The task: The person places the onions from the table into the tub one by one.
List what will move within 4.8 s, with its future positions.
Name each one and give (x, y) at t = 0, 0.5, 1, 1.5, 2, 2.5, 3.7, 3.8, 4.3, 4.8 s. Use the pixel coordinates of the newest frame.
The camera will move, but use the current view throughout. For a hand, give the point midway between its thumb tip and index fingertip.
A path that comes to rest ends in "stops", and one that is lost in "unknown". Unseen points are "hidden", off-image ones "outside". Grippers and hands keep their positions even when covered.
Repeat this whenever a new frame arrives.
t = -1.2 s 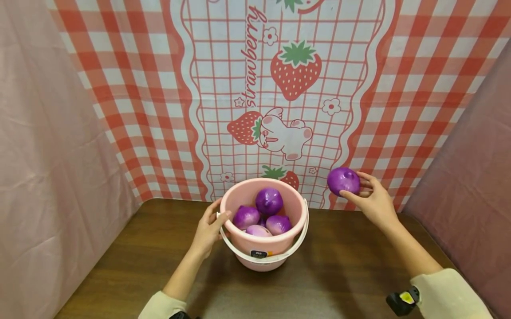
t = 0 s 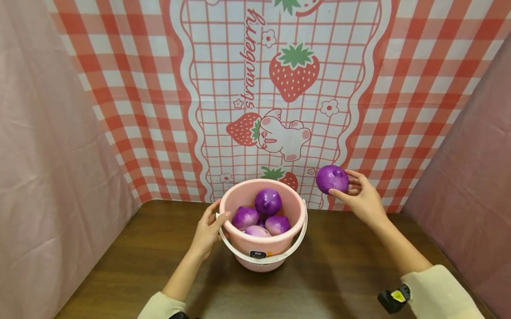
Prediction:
purple onion: (332, 180) (327, 178) (322, 179) (318, 180) (309, 181) (302, 183) (283, 189) (282, 190) (278, 193) (274, 195)
right hand: (342, 179) (337, 177) (332, 178) (328, 179) (319, 180) (310, 182) (293, 189) (291, 190) (287, 192) (283, 194)

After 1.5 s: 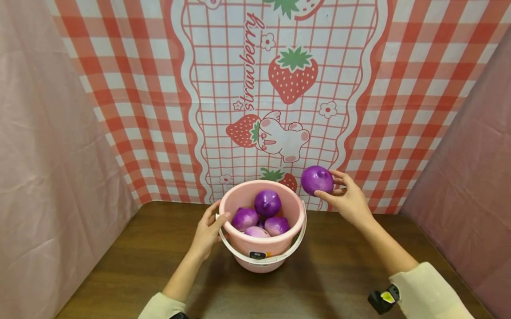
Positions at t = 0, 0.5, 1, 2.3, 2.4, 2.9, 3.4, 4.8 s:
purple onion: (317, 181) (308, 182) (301, 184) (283, 190) (282, 191) (277, 194) (274, 196) (270, 202)
right hand: (327, 180) (318, 181) (309, 183) (292, 190) (291, 190) (286, 193) (282, 195) (278, 202)

